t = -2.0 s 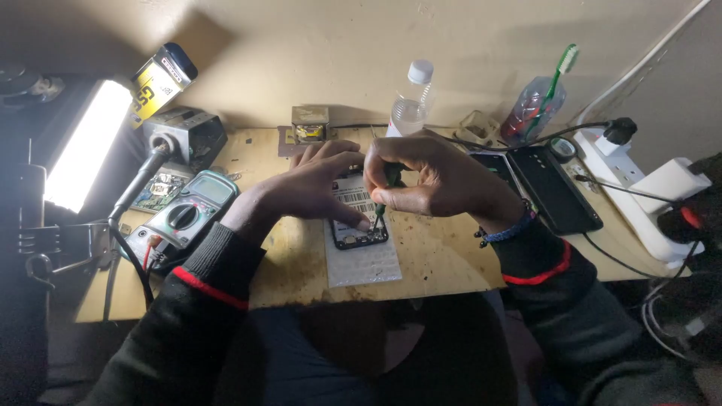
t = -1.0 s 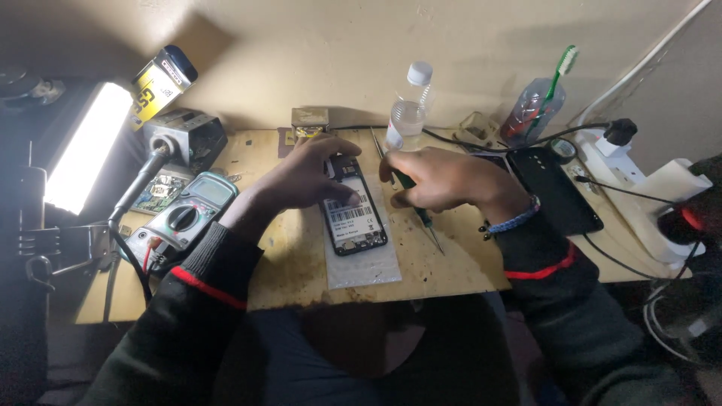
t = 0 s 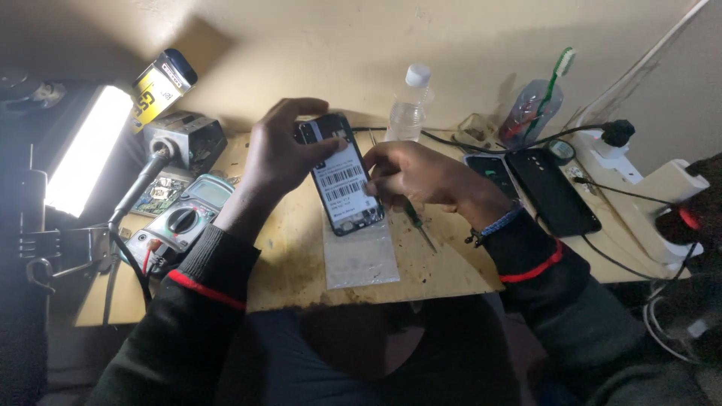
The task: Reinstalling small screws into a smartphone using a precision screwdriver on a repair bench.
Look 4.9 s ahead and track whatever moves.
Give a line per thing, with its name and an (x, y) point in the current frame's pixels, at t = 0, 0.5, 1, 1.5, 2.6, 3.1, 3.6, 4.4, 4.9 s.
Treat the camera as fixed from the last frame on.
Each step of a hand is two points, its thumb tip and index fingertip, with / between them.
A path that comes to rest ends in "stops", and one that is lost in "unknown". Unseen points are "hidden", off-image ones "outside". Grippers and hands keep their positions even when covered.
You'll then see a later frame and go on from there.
opened smartphone with barcode label: (340, 176) (341, 107) (327, 96) (324, 92) (321, 99) (304, 112) (315, 136) (335, 165) (331, 159)
metal tweezers: (373, 139) hidden hidden hidden hidden hidden hidden (377, 153) (377, 163)
left hand: (340, 148)/(327, 108) (365, 164)/(365, 139) (357, 154)/(356, 128) (359, 159)/(357, 124) (364, 155)/(357, 130) (359, 135)/(351, 125) (324, 109)/(318, 95) (354, 144)/(338, 121) (347, 127)/(335, 124)
right hand: (366, 191)/(359, 178) (370, 140)/(362, 122) (372, 146)/(366, 123) (369, 149)/(360, 123) (370, 156)/(363, 141) (366, 156)/(360, 142) (374, 171)/(363, 155) (380, 169)/(393, 169) (401, 171)/(403, 177)

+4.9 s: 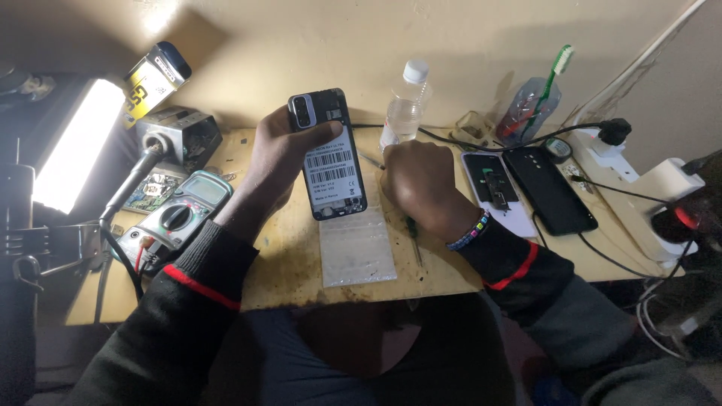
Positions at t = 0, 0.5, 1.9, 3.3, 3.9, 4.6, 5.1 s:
opened smartphone with barcode label: (328, 156) (323, 152) (318, 145) (317, 96) (315, 93) (307, 104) (299, 103)
metal tweezers: (375, 160) (374, 169) (387, 140) (370, 118) (365, 121) (363, 126) (367, 122)
left hand: (345, 123)/(333, 120) (340, 118)/(327, 114) (333, 110)/(317, 109) (351, 150)/(330, 87) (351, 150)/(327, 81) (367, 147)/(350, 124) (367, 139)/(345, 119)
right hand: (399, 168)/(401, 175) (384, 149)/(386, 153) (387, 125)/(384, 121) (361, 150)/(354, 136) (357, 154)/(352, 138) (361, 157)/(354, 145) (359, 155)/(360, 143)

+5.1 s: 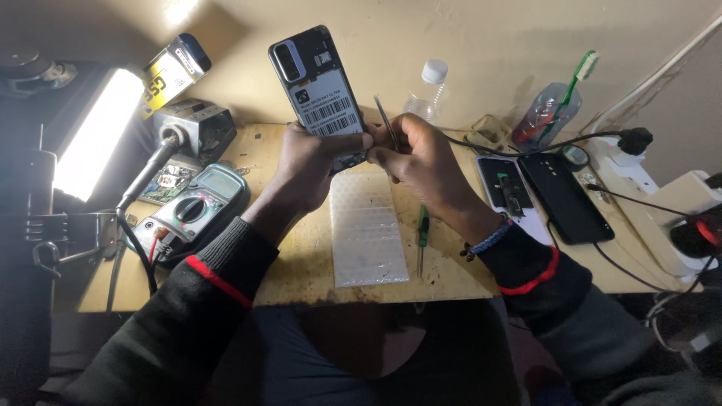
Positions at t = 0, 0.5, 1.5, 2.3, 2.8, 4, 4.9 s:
metal tweezers: (386, 121) (422, 102) (419, 127) (424, 127) (421, 130) (423, 128) (434, 118)
left hand: (386, 139)/(364, 117) (371, 136)/(359, 114) (366, 131)/(359, 114) stops
right hand: (377, 154)/(377, 142) (411, 95)/(389, 134) (373, 143)/(384, 131) (371, 144)/(382, 136) (370, 146)/(379, 138) (371, 146)/(381, 136) (384, 137)/(391, 129)

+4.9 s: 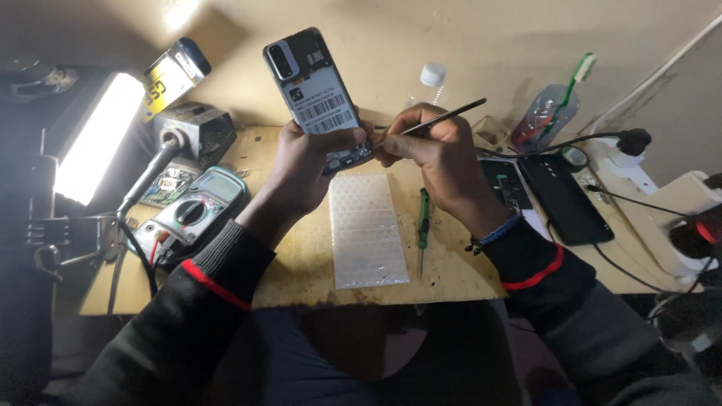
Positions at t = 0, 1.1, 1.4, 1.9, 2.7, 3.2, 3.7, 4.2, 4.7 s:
opened smartphone with barcode label: (318, 100) (350, 132) (345, 120) (341, 110) (347, 116) (356, 121) (386, 145) (401, 149) (389, 146)
metal tweezers: (432, 122) (418, 142) (401, 173) (404, 186) stops
left hand: (367, 133)/(359, 113) (367, 178)/(366, 154) (370, 163)/(369, 141) (372, 138)/(377, 123) (356, 106)/(374, 114) (345, 99)/(378, 115) (380, 110)/(409, 137) (369, 101)/(430, 137) (356, 100)/(420, 125)
right hand: (382, 141)/(389, 132) (396, 170)/(389, 159) (410, 181)/(402, 170) (398, 152)/(390, 153) (391, 132)/(378, 136) (399, 137)/(396, 141) (502, 138)/(503, 134) (520, 178)/(509, 172) (515, 177)/(507, 174)

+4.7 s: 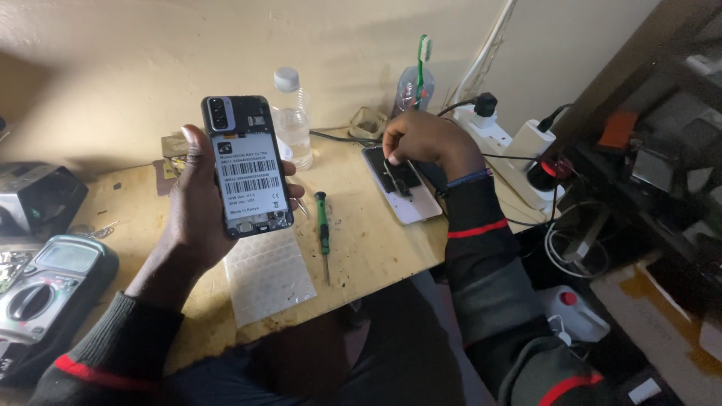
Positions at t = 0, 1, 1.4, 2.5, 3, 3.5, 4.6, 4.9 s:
opened smartphone with barcode label: (247, 167) (204, 157) (201, 154) (191, 147) (188, 146) (188, 134) (182, 124) (182, 125)
black plastic speaker cover piece: (397, 178) (345, 138) (216, 173) (207, 193) (211, 197) (222, 186) stops
left hand: (186, 130)/(278, 137) (154, 125)/(212, 124) (158, 131)/(191, 122) (188, 140)/(197, 116) (190, 156)/(195, 112) (213, 183)/(187, 107) (211, 182)/(176, 94) (209, 180)/(179, 93)
right hand: (394, 162)/(387, 161) (349, 130)/(336, 122) (262, 171)/(251, 146) (244, 191)/(242, 180) (248, 195)/(244, 189) (252, 180)/(249, 177) (254, 149)/(256, 149) (254, 154)/(253, 153)

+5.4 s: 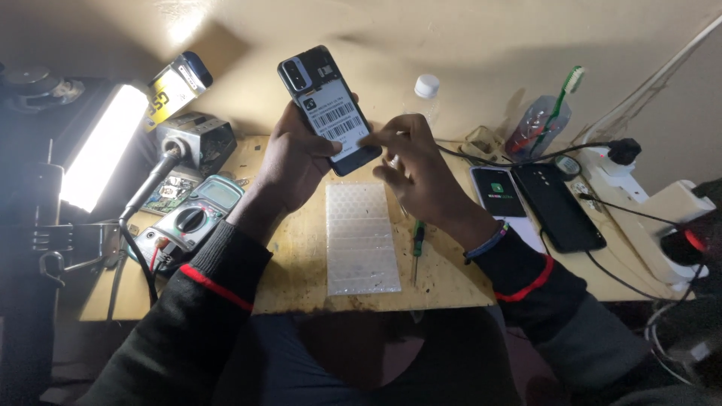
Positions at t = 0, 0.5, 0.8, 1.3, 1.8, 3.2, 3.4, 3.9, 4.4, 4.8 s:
opened smartphone with barcode label: (331, 111) (330, 113) (330, 112) (330, 113) (335, 118) (339, 113) (339, 112) (342, 115) (342, 119) (357, 119)
black plastic speaker cover piece: (357, 160) (362, 143) (399, 117) (399, 129) (368, 151) (364, 166) (361, 167) (361, 171) (360, 159) (366, 149)
left hand: (338, 146)/(334, 92) (340, 147)/(335, 93) (342, 149)/(340, 93) (341, 149)/(342, 94) (338, 145)/(344, 101) (347, 168)/(353, 99) (349, 166)/(356, 96) (346, 171)/(360, 102) (341, 159)/(356, 106) (346, 142)/(367, 123)
right hand: (377, 165)/(365, 142) (389, 151)/(384, 128) (398, 136)/(383, 123) (397, 153)/(378, 137) (383, 160)/(376, 141) (387, 151)/(386, 142) (385, 151)/(383, 146) (384, 156)/(380, 154) (395, 138)/(386, 138) (387, 149)/(376, 138)

